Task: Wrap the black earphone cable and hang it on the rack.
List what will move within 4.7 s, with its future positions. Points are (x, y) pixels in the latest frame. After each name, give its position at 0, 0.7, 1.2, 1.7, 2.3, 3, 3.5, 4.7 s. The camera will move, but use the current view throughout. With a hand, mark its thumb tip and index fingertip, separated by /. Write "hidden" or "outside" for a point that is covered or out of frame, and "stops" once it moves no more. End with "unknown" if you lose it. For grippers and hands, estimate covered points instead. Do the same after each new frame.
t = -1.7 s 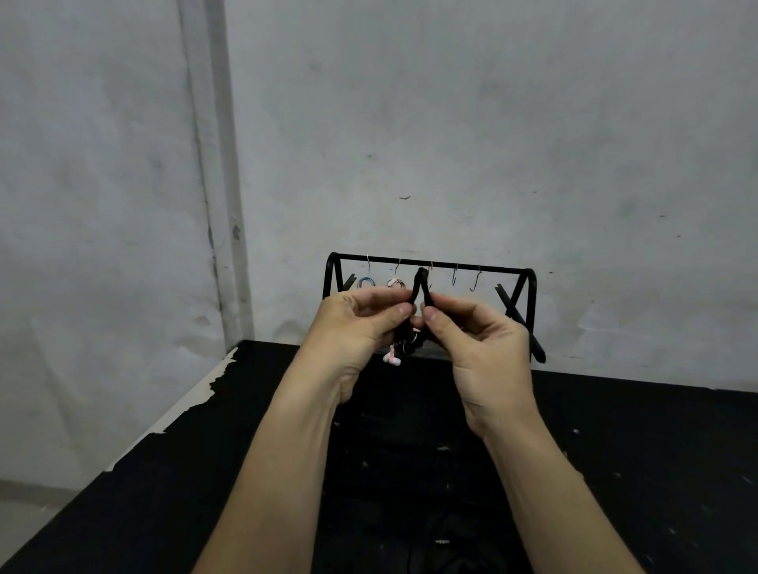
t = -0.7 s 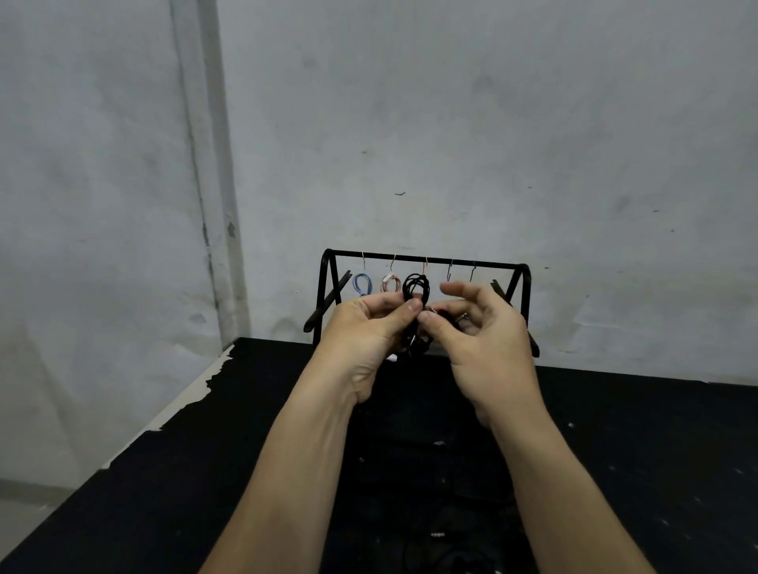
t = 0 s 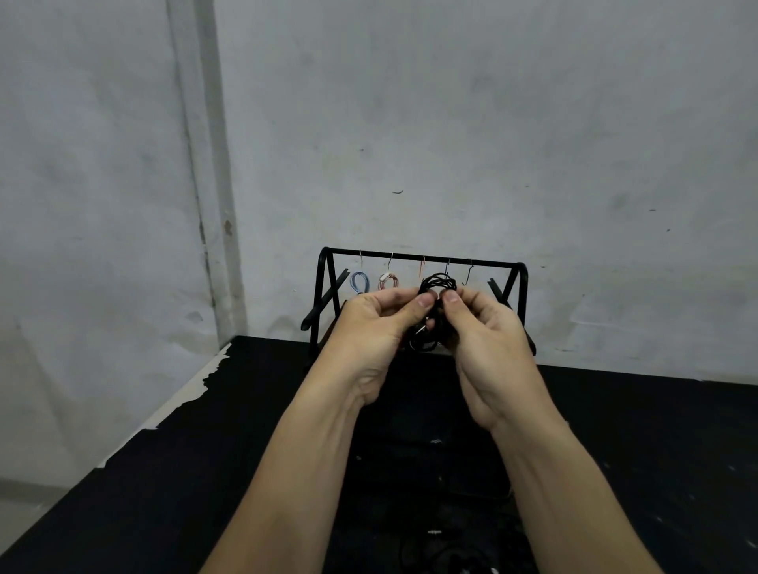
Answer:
black earphones with cable: (435, 308) (435, 307) (434, 303) (433, 303) (436, 303) (417, 300) (422, 299) (438, 301)
left hand: (434, 301)/(440, 295) (432, 299)/(438, 296) (433, 295)/(440, 291) (434, 300)/(438, 289) (450, 303)/(443, 294) (420, 296)/(428, 284) (424, 292)/(417, 285) (436, 296)/(440, 290)
right hand: (443, 295)/(429, 292) (437, 298)/(426, 292) (430, 308)/(438, 287) (434, 305)/(444, 286) (435, 305)/(446, 287) (424, 307)/(423, 288) (435, 295)/(430, 273) (440, 293)/(438, 286)

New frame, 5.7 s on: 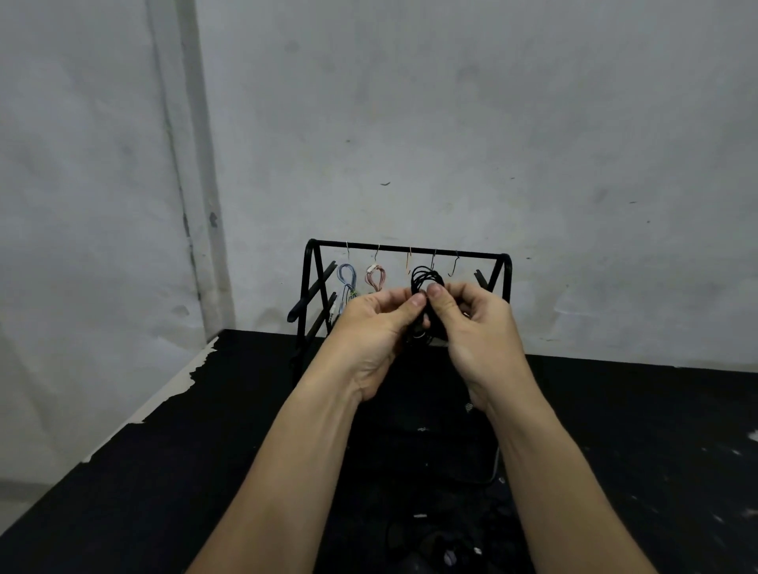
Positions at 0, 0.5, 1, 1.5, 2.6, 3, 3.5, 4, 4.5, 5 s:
black earphones with cable: (425, 298) (422, 303) (565, 351) (705, 473) (574, 386) (539, 391) (621, 441) (500, 359) (467, 362) (469, 348)
blue twist tie: hidden hidden outside hidden (676, 366) (648, 357) (608, 345) (561, 331) (482, 332) (493, 343)
yellow twist tie: hidden hidden outside hidden (661, 358) (670, 457) (704, 502) stops
left hand: (427, 302)/(433, 297) (418, 302)/(423, 300) (562, 344)/(568, 346) (696, 459)/(708, 469) (568, 378)/(575, 381) (531, 384)/(539, 389) (619, 431)/(625, 435) (499, 355)/(509, 356) (470, 348)/(479, 347) (468, 350)/(467, 337)
right hand: (431, 285)/(422, 296) (454, 286)/(441, 276) (619, 336)/(599, 321) outside (631, 363)/(623, 372) (677, 456)/(675, 458) (694, 450)/(689, 439) (517, 336)/(516, 334) (465, 335)/(454, 332) (474, 345)/(472, 345)

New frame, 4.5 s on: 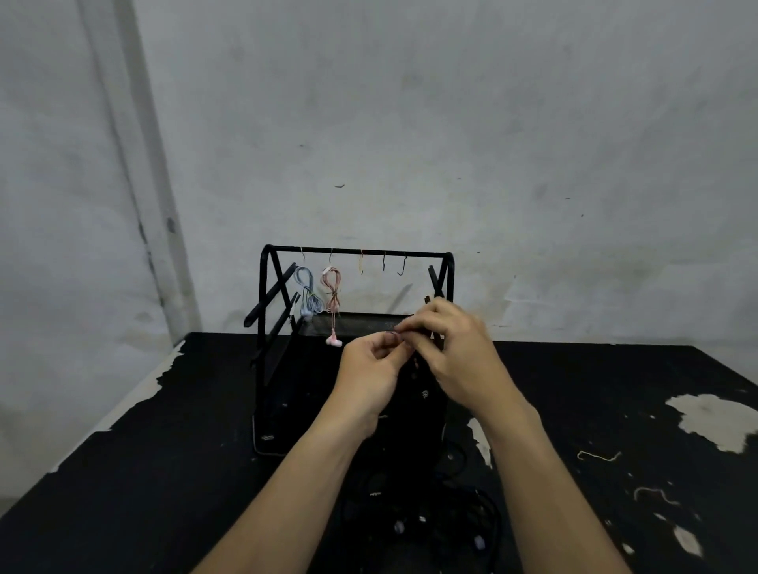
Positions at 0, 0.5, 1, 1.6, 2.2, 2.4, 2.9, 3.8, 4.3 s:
black earphones with cable: (409, 355) (410, 342) (412, 342) (416, 346) (416, 347) (414, 344) (408, 324) stops
blue twist tie: (397, 335) (408, 343) (413, 356) (418, 361) (421, 361) (420, 359) (413, 340) hidden hidden
left hand: (412, 343)/(418, 341) (410, 344)/(409, 333) (412, 343)/(411, 333) (413, 349)/(416, 339) (417, 350)/(425, 344) (415, 349)/(417, 340) (407, 333)/(408, 325) (404, 336)/(409, 328) (411, 336)/(413, 333)
right hand: (404, 332)/(394, 330) (414, 340)/(411, 340) (422, 350)/(423, 348) (421, 346)/(422, 354) (429, 343)/(428, 352) (425, 337)/(429, 339) (424, 315)/(417, 322) (402, 320)/(399, 337) (408, 319)/(400, 331)

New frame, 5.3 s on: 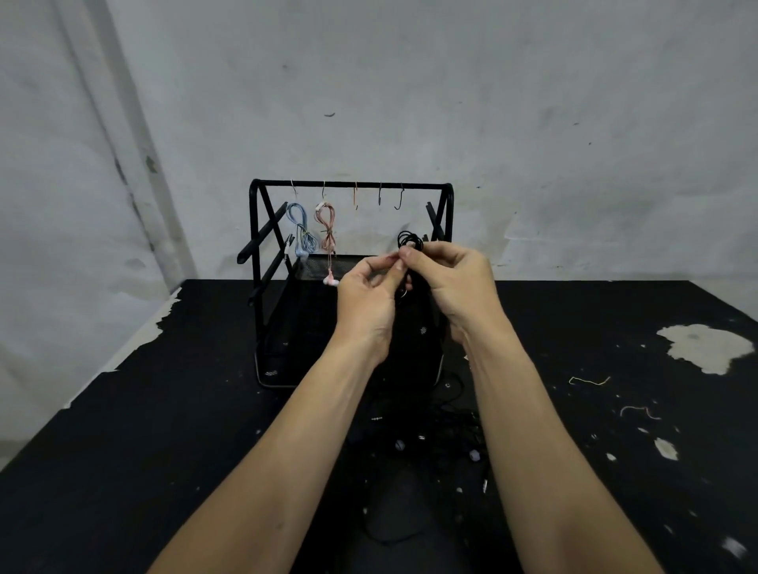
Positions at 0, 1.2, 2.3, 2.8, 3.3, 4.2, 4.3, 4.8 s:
black earphones with cable: (410, 252) (411, 250) (393, 245) (392, 242) (391, 242) (398, 239) (398, 241) (391, 239)
blue twist tie: hidden (413, 257) (390, 252) hidden hidden hidden hidden hidden
left hand: (405, 264)/(401, 260) (402, 260)/(408, 242) (388, 258)/(389, 244) (387, 254)/(385, 242) (384, 265)/(389, 260) (393, 263)/(388, 257) (395, 265)/(394, 257) (392, 259)/(396, 250)
right hand: (402, 251)/(403, 253) (418, 258)/(397, 245) (395, 250)/(403, 248) (397, 245)/(391, 247) (386, 245)/(381, 254) (393, 244)/(390, 252) (393, 247)/(389, 255) (390, 242)/(389, 246)

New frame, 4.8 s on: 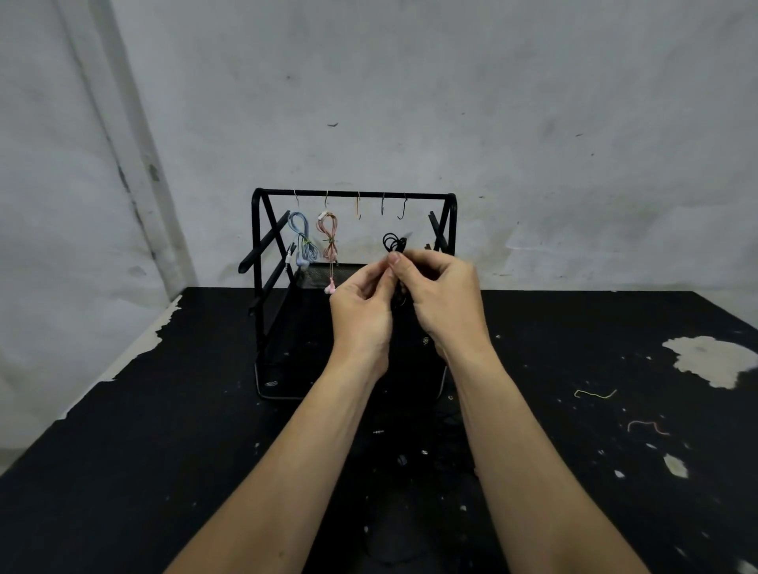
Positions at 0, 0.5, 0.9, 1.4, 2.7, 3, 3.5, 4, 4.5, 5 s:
black earphones with cable: (394, 250) (397, 253) (396, 255) (392, 248) (398, 266) (402, 265) (420, 261) (405, 276) (401, 266) (407, 263)
blue twist tie: hidden hidden hidden hidden hidden hidden (420, 255) (408, 270) hidden hidden
left hand: (395, 270)/(399, 261) (400, 267)/(402, 257) (397, 273)/(401, 261) (393, 270)/(397, 257) (394, 257)/(400, 255) (404, 265)/(407, 258) (411, 278)/(416, 268) (400, 276)/(389, 253) (405, 264)/(403, 252) (403, 280)/(402, 243)
right hand: (393, 253)/(392, 257) (393, 256)/(399, 258) (389, 261)/(401, 267) (391, 254)/(396, 261) (401, 262)/(404, 260) (403, 265)/(402, 246) (428, 250)/(425, 238) (425, 268)/(410, 249) (409, 263)/(407, 264) (411, 257)/(401, 260)

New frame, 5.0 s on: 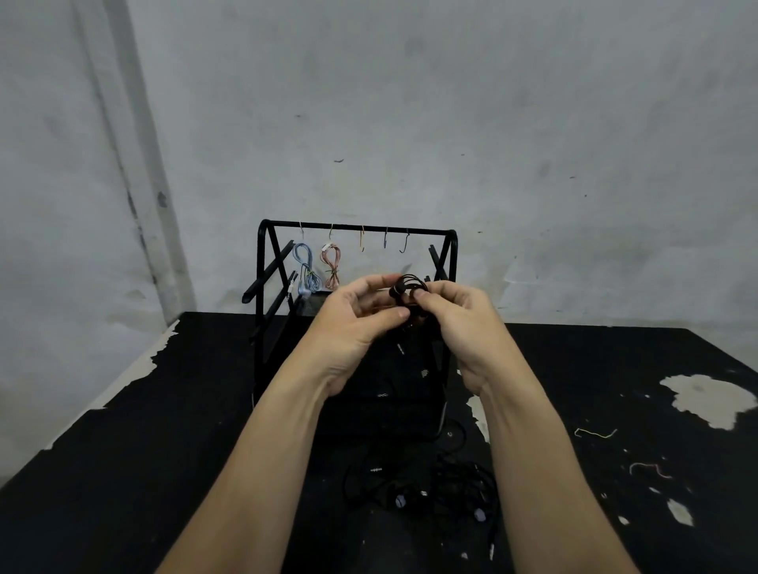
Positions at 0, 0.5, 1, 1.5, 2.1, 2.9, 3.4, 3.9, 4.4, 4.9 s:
black earphones with cable: (410, 298) (384, 283) (361, 256) (360, 251) (366, 254) (366, 262) stops
black earphones with silver earbuds: (396, 495) (396, 495) (396, 495) (396, 495) (396, 495) (396, 495) (396, 495) (396, 495) (396, 495) (401, 365)
left hand: (406, 315)/(405, 279) (375, 282)/(376, 267) (345, 244)/(346, 236) (349, 259)/(344, 234) (360, 261)/(357, 234) (348, 226)/(368, 234) (345, 232)/(356, 234) (387, 335)/(396, 345) (362, 431)/(386, 408) (397, 288)/(398, 296)
right hand: (414, 292)/(404, 295) (390, 284)/(382, 286) (369, 254)/(374, 252) (368, 254)/(371, 253) (372, 263)/(373, 258) (369, 265)/(370, 263) (397, 296)/(387, 276) (403, 344)/(394, 351) (413, 345)/(406, 353) (402, 311)/(396, 304)

